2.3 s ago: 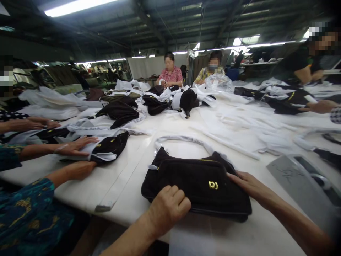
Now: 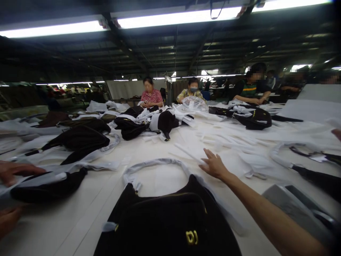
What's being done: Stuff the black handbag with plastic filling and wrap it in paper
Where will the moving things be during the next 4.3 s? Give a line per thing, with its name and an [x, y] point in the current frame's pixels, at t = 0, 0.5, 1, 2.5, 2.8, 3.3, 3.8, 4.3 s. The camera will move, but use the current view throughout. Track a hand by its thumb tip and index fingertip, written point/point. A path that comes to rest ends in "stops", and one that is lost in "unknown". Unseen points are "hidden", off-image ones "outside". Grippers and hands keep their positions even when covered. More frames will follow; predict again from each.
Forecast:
black handbag: [168, 226] [168, 226] [168, 226] [168, 226] [168, 226] [168, 226] [168, 226] [171, 232]
white plastic filling roll: hidden hidden [211, 168] outside outside hidden outside outside
right hand: [202, 165]/[203, 162] [194, 164]/[194, 158] [201, 184]/[195, 182] unknown

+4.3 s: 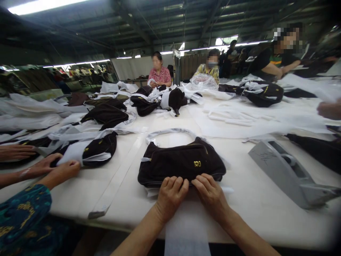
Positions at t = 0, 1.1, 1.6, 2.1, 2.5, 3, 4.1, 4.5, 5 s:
black handbag: [182, 164] [177, 152] [181, 157] [182, 156] [183, 153] [186, 154] [186, 155] [184, 154] [185, 152]
white plastic filling roll: [189, 191] [200, 169] [200, 170] [200, 170] [200, 171] [197, 174] [195, 174] [193, 175] [190, 171]
left hand: [183, 188]/[189, 182] [179, 168]/[193, 158] [181, 178]/[194, 171] [181, 174]/[191, 169] [183, 168]/[193, 163] [186, 171]/[194, 166] [186, 173]/[192, 166] [186, 172]/[189, 167] [178, 171]/[187, 166]
right hand: [197, 186]/[191, 183] [186, 170]/[189, 167] unknown

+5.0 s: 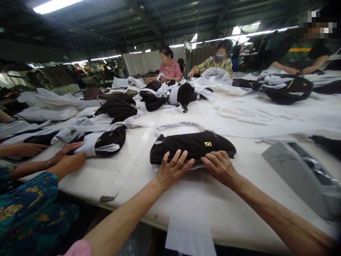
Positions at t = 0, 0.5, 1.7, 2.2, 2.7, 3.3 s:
black handbag: [192, 149] [193, 153] [193, 164] [196, 170] [196, 169] [195, 166]
white wrapping paper strip: [190, 217] [190, 217] hidden hidden [191, 168] [193, 163]
left hand: [185, 167]/[194, 163] [186, 174]/[196, 171] [185, 185]/[195, 184] [186, 193]/[195, 191] [182, 198]/[181, 193] [183, 178]/[182, 185]
right hand: [206, 163]/[202, 160] [204, 174]/[199, 172] unknown

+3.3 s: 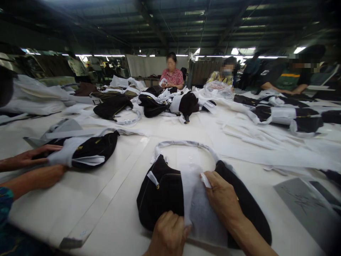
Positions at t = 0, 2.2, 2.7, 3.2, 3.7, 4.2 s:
black handbag: [201, 206] [201, 199] [200, 203] [194, 201] [190, 192] [198, 195]
white wrapping paper strip: [201, 205] [211, 203] [209, 207] [206, 199] [199, 187] [205, 196]
left hand: [186, 226]/[183, 236] [221, 196]/[211, 177] [219, 198]/[206, 178] [219, 195]/[209, 177] [218, 197]/[206, 176] [218, 193]/[204, 178]

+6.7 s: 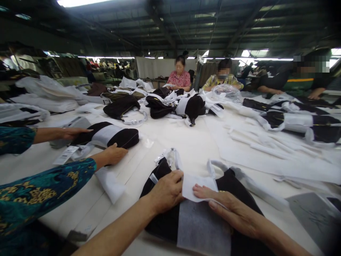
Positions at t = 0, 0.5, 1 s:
white wrapping paper strip: [204, 217] [203, 209] [196, 208]
left hand: [192, 196]/[194, 190] [186, 193]/[187, 182] [186, 193]/[186, 185]

